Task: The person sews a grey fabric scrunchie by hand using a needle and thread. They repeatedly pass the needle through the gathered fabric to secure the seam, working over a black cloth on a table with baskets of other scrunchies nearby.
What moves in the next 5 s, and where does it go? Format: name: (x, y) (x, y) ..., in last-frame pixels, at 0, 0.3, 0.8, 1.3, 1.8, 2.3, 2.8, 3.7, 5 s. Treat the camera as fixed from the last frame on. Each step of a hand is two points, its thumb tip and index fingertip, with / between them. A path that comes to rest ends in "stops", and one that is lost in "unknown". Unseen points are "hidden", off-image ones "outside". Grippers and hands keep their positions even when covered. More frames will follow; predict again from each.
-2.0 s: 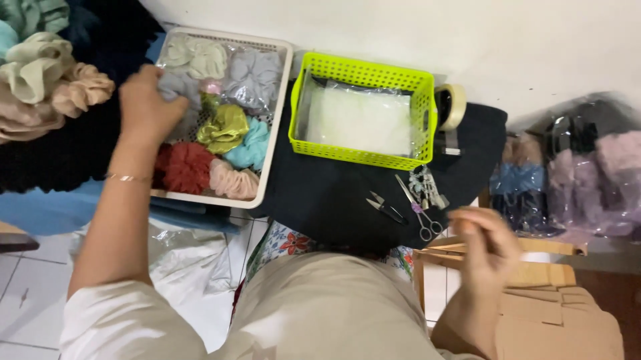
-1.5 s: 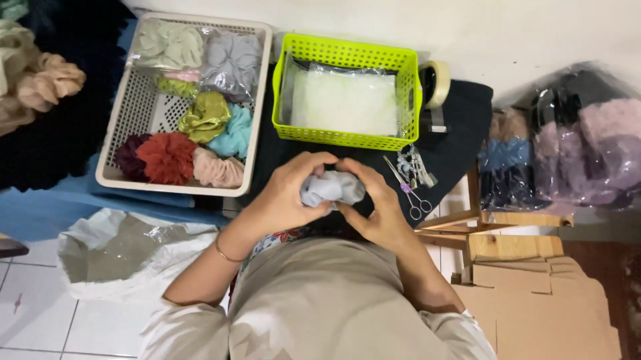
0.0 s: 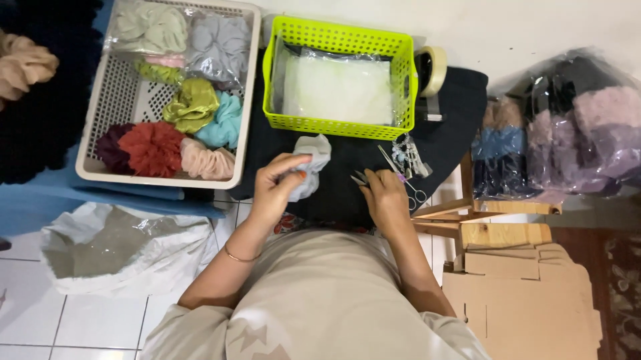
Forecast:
grey fabric scrunchie: (309, 165) (316, 165) (326, 169) (328, 171) (328, 169) (334, 181) stops
black thread snips: (364, 182) (377, 189) (363, 191) (349, 193) (355, 187) hidden hidden hidden hidden
left hand: (307, 175)/(312, 157) (315, 182)/(323, 162) (325, 184)/(338, 166) (328, 185)/(333, 164) (329, 184)/(330, 184) (336, 200)/(335, 190) (335, 195)/(341, 171) (329, 194)/(340, 165) (336, 186)/(330, 195)
right hand: (363, 188)/(366, 175) (372, 186)/(366, 180) (344, 189)/(327, 178) (337, 189)/(330, 180) (355, 187)/(345, 173) (357, 191)/(343, 184) (360, 196)/(350, 186) (369, 194)/(361, 183) (360, 198)/(350, 194)

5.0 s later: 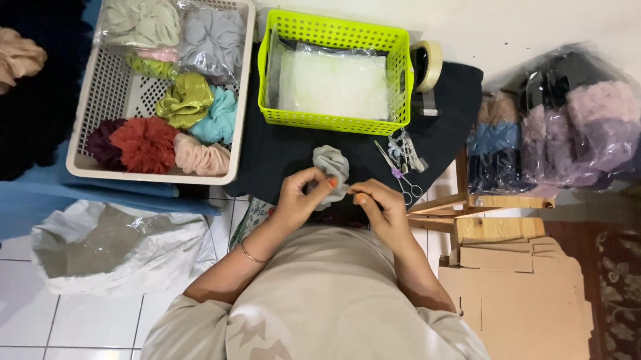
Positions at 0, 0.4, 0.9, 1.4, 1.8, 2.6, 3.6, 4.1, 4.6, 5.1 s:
left hand: (333, 182)/(327, 191) (328, 189)/(318, 191) (325, 187)/(324, 172) (326, 186)/(332, 172) (330, 180)/(332, 188) (331, 189)/(343, 171) (323, 187)/(336, 179) (326, 190)/(337, 184) (329, 188)/(329, 182) (328, 190)/(322, 169)
right hand: (358, 193)/(347, 189) (353, 202)/(342, 190) (346, 192)/(338, 180) (368, 187)/(356, 178) (360, 179)/(346, 172) (352, 187)/(344, 177) (352, 201)/(343, 188) (366, 189)/(353, 179) (353, 194)/(341, 185) (352, 191)/(344, 182)

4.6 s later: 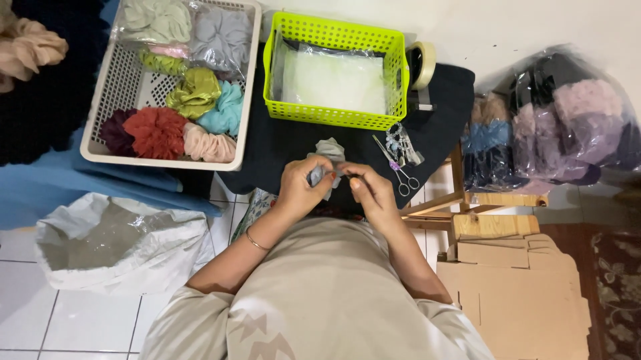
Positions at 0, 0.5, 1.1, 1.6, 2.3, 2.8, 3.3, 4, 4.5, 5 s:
grey fabric scrunchie: (327, 164) (326, 165) (326, 168) (327, 167) (327, 168) (327, 169) (326, 169) (326, 165) (332, 166) (349, 172)
left hand: (331, 175)/(331, 168) (330, 177)/(325, 156) (329, 172)/(335, 165) (326, 176)/(325, 157) (326, 176)/(317, 171) (323, 174)/(332, 163) (323, 175)/(332, 167) (323, 181)/(329, 178) (336, 187)/(330, 140) (354, 184)/(352, 131)
right hand: (354, 178)/(343, 170) (353, 176)/(346, 168) (341, 176)/(336, 166) (347, 172)/(342, 170) (342, 172)/(335, 166) (350, 172)/(342, 166) (343, 176)/(336, 165) (339, 178)/(345, 169) (346, 173)/(348, 171) (362, 175)/(364, 172)

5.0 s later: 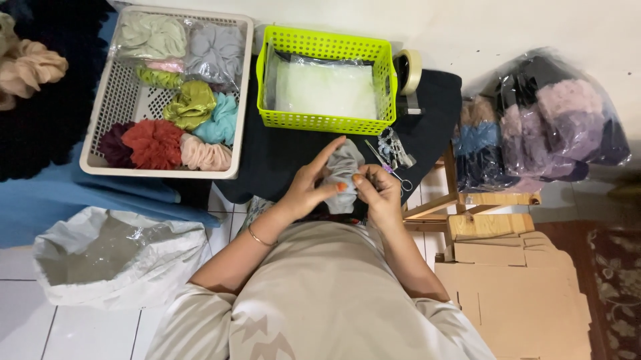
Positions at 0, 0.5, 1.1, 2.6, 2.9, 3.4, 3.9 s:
grey fabric scrunchie: (343, 174) (340, 165) (336, 164) (335, 168) (335, 165) (333, 165) (337, 170)
left hand: (347, 185)/(343, 134) (340, 167)/(339, 128) (338, 184)/(340, 137) (333, 178)/(337, 140) (338, 182)/(336, 140) (341, 185)/(340, 157) (339, 182)/(342, 148)
right hand: (355, 177)/(357, 174) (343, 187)/(341, 178) (353, 185)/(344, 172) (351, 190)/(341, 176) (349, 187)/(340, 174) (357, 178)/(344, 168) (350, 183)/(340, 173)

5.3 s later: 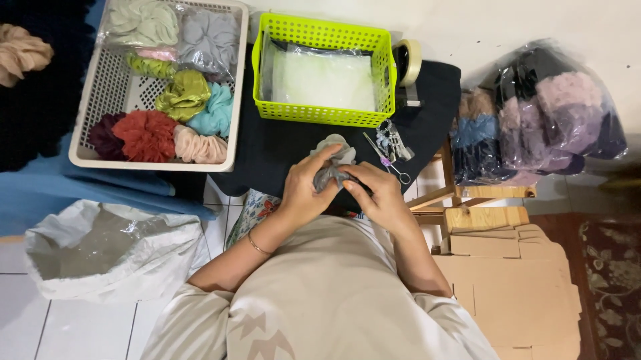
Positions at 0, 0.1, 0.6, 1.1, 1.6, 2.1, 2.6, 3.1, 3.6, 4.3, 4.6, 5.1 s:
grey fabric scrunchie: (334, 162) (333, 163) (332, 165) (336, 167) (338, 168) (336, 166) (339, 168) (340, 171) (336, 169) (335, 171) (337, 175) (341, 174)
black thread snips: (357, 182) (356, 184) (351, 192) (380, 182) (361, 199) (359, 197) (357, 195) (364, 183) (367, 182) (372, 181) (366, 184) (361, 194)
left hand: (337, 180)/(341, 144) (336, 180)/(341, 145) (334, 171)/(334, 143) (337, 182)/(337, 143) (338, 180)/(337, 140) (337, 184)/(340, 145) (332, 179)/(335, 143) (337, 182)/(341, 158) (338, 177)/(339, 170) (336, 179)/(337, 151) (339, 181)/(338, 159) (337, 190)/(348, 160)
right hand: (346, 179)/(337, 168) (347, 176)/(338, 168) (344, 192)/(334, 180) (370, 180)/(361, 165) (353, 199)/(344, 183) (356, 187)/(345, 181) (348, 194)/(337, 183) (359, 181)/(346, 164) (361, 183)/(349, 166) (360, 179)/(356, 165) (355, 182)/(352, 165) (349, 196)/(337, 181)

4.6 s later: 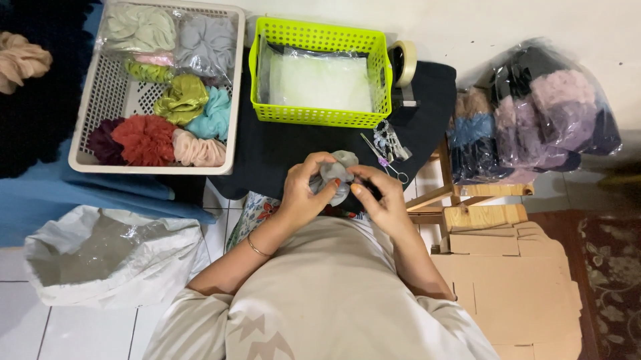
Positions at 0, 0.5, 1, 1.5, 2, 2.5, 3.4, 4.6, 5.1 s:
grey fabric scrunchie: (335, 176) (340, 174) (338, 172) (337, 173) (340, 173) (337, 173) (320, 148) (346, 163) (345, 171)
left hand: (337, 182)/(336, 160) (336, 190)/(346, 160) (336, 181)/(337, 164) (334, 183)/(335, 161) (332, 178)/(333, 163) (334, 184)/(341, 178) (317, 157)/(307, 140) (339, 175)/(346, 135) (341, 183)/(353, 145)
right hand: (353, 182)/(350, 166) (347, 197)/(336, 182) (354, 185)/(343, 171) (354, 182)/(346, 171) (349, 191)/(339, 180) (354, 182)/(344, 169) (358, 157)/(348, 149) (357, 177)/(355, 176) (358, 184)/(360, 179)

